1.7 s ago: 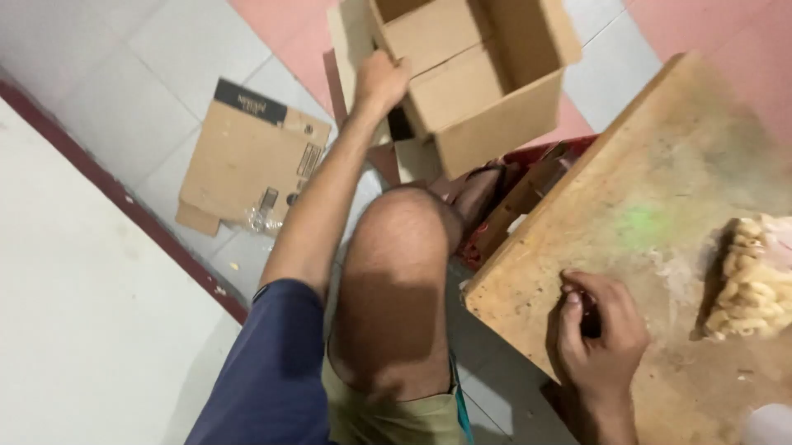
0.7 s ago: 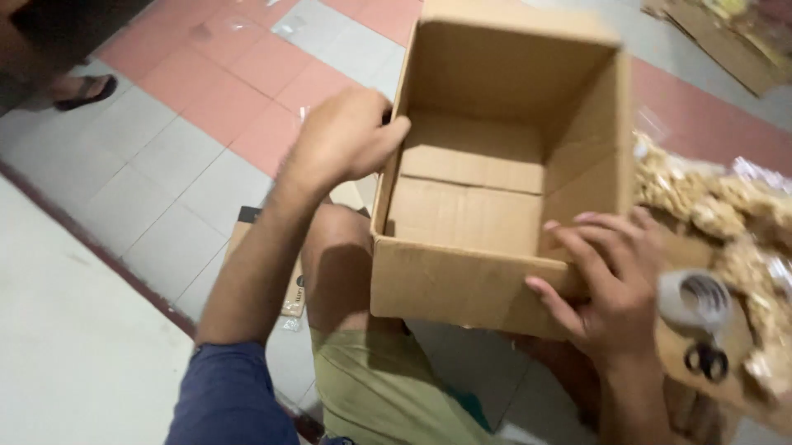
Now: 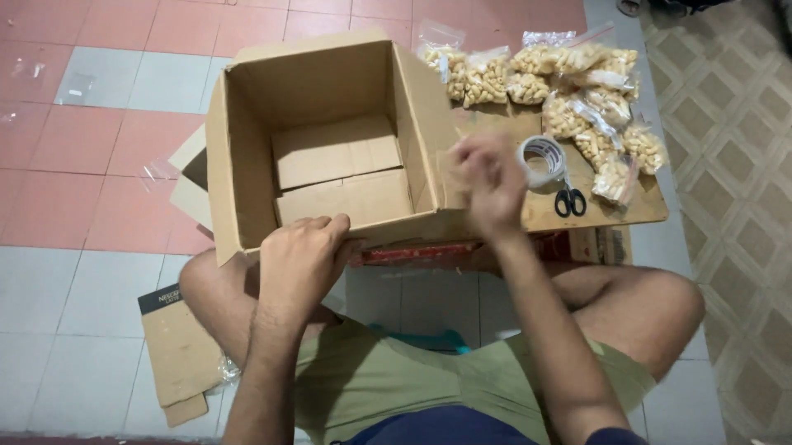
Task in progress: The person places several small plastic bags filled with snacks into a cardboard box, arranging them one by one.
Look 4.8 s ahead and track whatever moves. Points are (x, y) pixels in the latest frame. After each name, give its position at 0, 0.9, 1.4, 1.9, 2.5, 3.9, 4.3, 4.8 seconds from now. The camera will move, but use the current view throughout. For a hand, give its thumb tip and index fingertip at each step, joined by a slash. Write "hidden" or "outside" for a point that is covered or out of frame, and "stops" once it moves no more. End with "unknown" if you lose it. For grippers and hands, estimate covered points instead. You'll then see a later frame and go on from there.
large open cardboard box: (332, 151) (336, 157) (332, 180) stops
clear snack bag with white label: hidden (527, 106) (346, 151) (365, 154) (365, 158) (367, 149) (363, 157) (371, 161)
left hand: (355, 250)/(337, 240) (368, 263)/(350, 254) (344, 152)/(331, 130) (342, 154)/(332, 142) (341, 158)/(337, 152) (356, 170)/(344, 148) (354, 175)/(338, 149) (381, 196)/(342, 110)
right hand: (475, 150)/(460, 161) (571, 112)/(541, 97) (355, 178)/(355, 125) (368, 150)/(365, 143) (364, 150)/(359, 144) (357, 191)/(355, 128) (348, 217)/(349, 129) (356, 199)/(370, 145)

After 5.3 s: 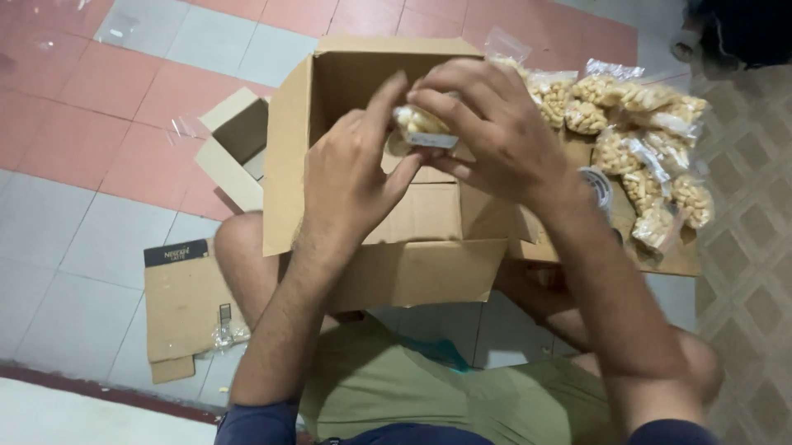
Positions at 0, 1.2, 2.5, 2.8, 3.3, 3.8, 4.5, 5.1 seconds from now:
large open cardboard box: (394, 179) (397, 157) (401, 164) (407, 164) (413, 166) (399, 167) stops
clear snack bag with white label: (424, 127) (443, 163) (429, 151) (442, 156) stops
clear bag of yellow snacks: (656, 229) (656, 229) (656, 229) (656, 229) (663, 225) (712, 225) (437, 154) (449, 166)
left hand: (422, 149)/(398, 76) (341, 165)/(289, 102) (344, 168)/(296, 105) (402, 199)/(391, 106) (495, 275)/(526, 231) (511, 290)/(542, 222) (427, 170)/(419, 125) (436, 164)/(402, 124)
right hand: (409, 152)/(416, 96) (422, 142)/(424, 127) (434, 168)/(428, 137) (464, 245)/(453, 198) (656, 232)/(680, 213) (669, 219)/(727, 230) (455, 157)/(476, 122) (421, 196)/(454, 126)

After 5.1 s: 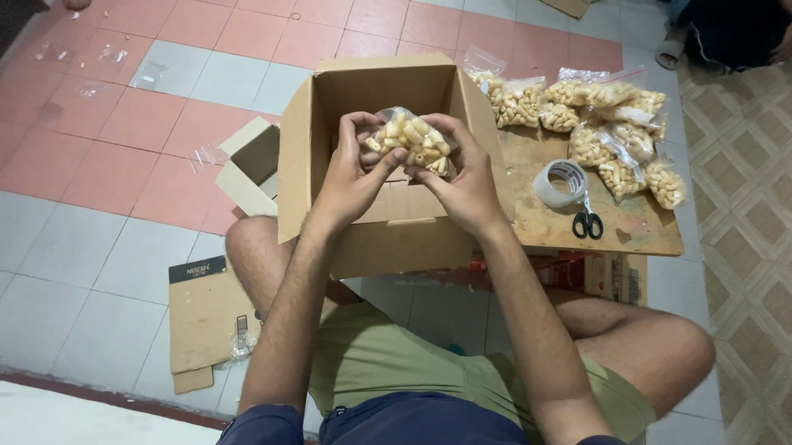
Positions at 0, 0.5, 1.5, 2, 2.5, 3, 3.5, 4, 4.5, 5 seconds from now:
clear bag of yellow snacks: (408, 140) (414, 130) (393, 122) (494, 118) (571, 162) stops
clear snack bag with white label: (519, 104) (519, 104) (519, 104) (519, 104) (519, 104) (520, 102) (540, 86) (414, 146) stops
left hand: (407, 147)/(380, 120) (407, 154)/(387, 109) (386, 148)/(360, 102) (416, 167)/(404, 107) (421, 166)/(427, 144) (418, 170)/(424, 144) (414, 152)/(416, 131) (399, 139)/(398, 153) (414, 156)/(406, 140) (400, 144)/(404, 140)
right hand: (399, 176)/(419, 116) (422, 154)/(460, 96) (472, 134)/(480, 110) (485, 144)/(525, 111) (578, 170)/(615, 155) (526, 120)/(516, 101) (486, 113)/(560, 73) (432, 162)/(424, 120) (432, 135)/(422, 130) (441, 136)/(425, 140)

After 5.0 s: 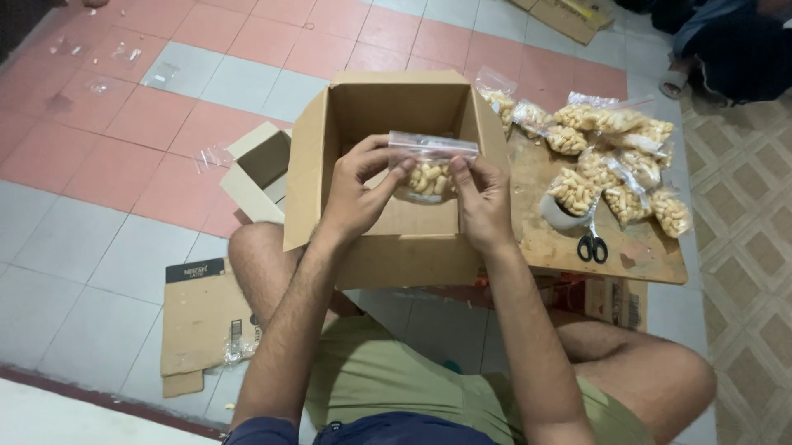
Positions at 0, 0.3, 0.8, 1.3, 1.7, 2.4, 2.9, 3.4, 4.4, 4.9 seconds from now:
clear snack bag with white label: (429, 168) (418, 178) (420, 162) (412, 176) (427, 174) (435, 161) (429, 162) (410, 168) (455, 151) (455, 151)
left hand: (414, 161)/(417, 157) (398, 146)/(402, 147) (423, 185)/(384, 108) (419, 185)/(385, 115) (438, 197)/(421, 138) (426, 185)/(409, 126) (408, 181)/(389, 125) (390, 164)/(375, 143) (372, 172)/(354, 132) (354, 158)/(360, 121)
right hand: (454, 156)/(438, 158) (440, 166)/(434, 135) (399, 217)/(430, 131) (398, 209)/(412, 157) (406, 194)/(432, 140) (420, 172)/(453, 123) (498, 145)/(509, 128) (501, 147)/(497, 137) (492, 149)/(484, 146) (479, 156)/(469, 155)

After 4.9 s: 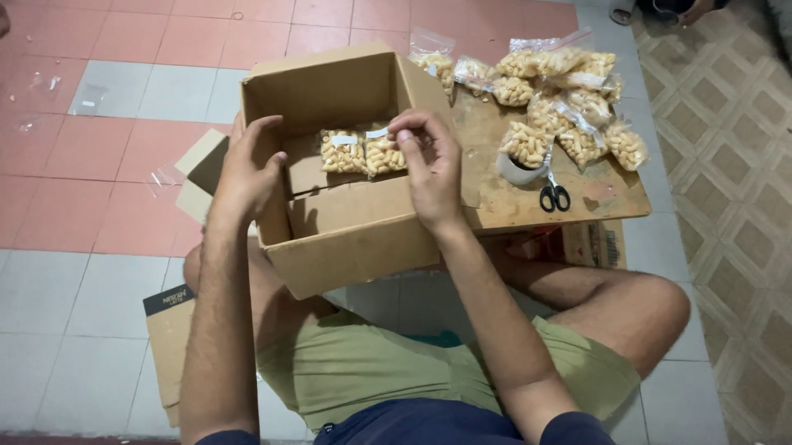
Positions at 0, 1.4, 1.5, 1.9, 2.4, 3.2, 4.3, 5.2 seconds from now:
large open cardboard box: (340, 171) (306, 169) (307, 171) (312, 169) (315, 166) (329, 171) (353, 175) (352, 178)
small clear snack bag: hidden hidden hidden hidden (439, 146) (490, 164) (488, 179) (488, 179)
clear snack bag with white label: hidden hidden hidden hidden (454, 116) (454, 116) (456, 16) (325, 145)
left hand: (283, 154)/(280, 113) (223, 149)/(213, 128) (222, 150)/(213, 129) (222, 148)/(215, 129) (225, 146)/(220, 129) (245, 142)/(237, 121) (297, 141)/(228, 117) (337, 176)/(324, 135)
right hand: (401, 129)/(390, 130) (412, 122)/(402, 94) (433, 95)/(421, 80) (400, 92)/(404, 83) (440, 172)/(435, 138) (489, 182)/(486, 159) (474, 66)/(469, 43) (347, 139)/(361, 86)

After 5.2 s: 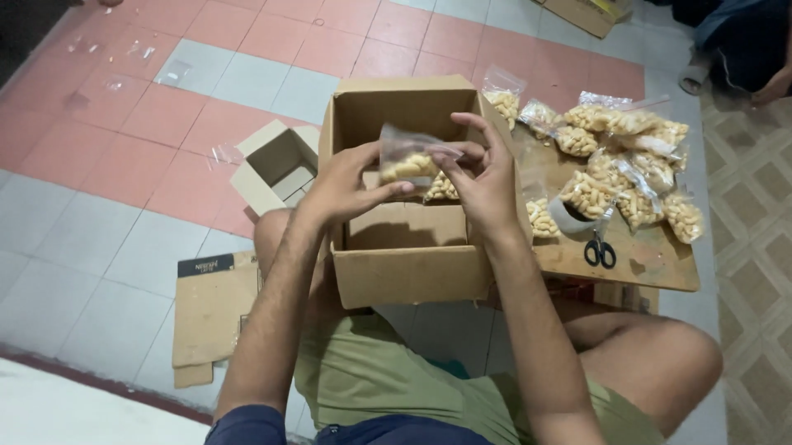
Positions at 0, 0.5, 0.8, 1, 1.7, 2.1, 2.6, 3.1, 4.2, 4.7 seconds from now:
clear snack bag with white label: (412, 158) (411, 173) (411, 181) (412, 181) (407, 188) (407, 179) (400, 177) (407, 160) (409, 171) (410, 165)
left hand: (411, 188)/(406, 149) (411, 175)/(406, 170) (406, 178)/(409, 170) (406, 182)/(406, 169) (404, 174)/(393, 181) (405, 180)/(400, 166) (393, 163)/(399, 164) (403, 195)/(397, 154) (402, 182)/(373, 136) (403, 183)/(395, 147)
right hand: (429, 157)/(454, 113) (414, 175)/(430, 136) (423, 166)/(435, 125) (417, 172)/(428, 128) (416, 167)/(429, 135) (415, 176)/(425, 139) (418, 174)/(459, 151) (405, 198)/(416, 136) (407, 195)/(418, 156) (412, 186)/(421, 147)

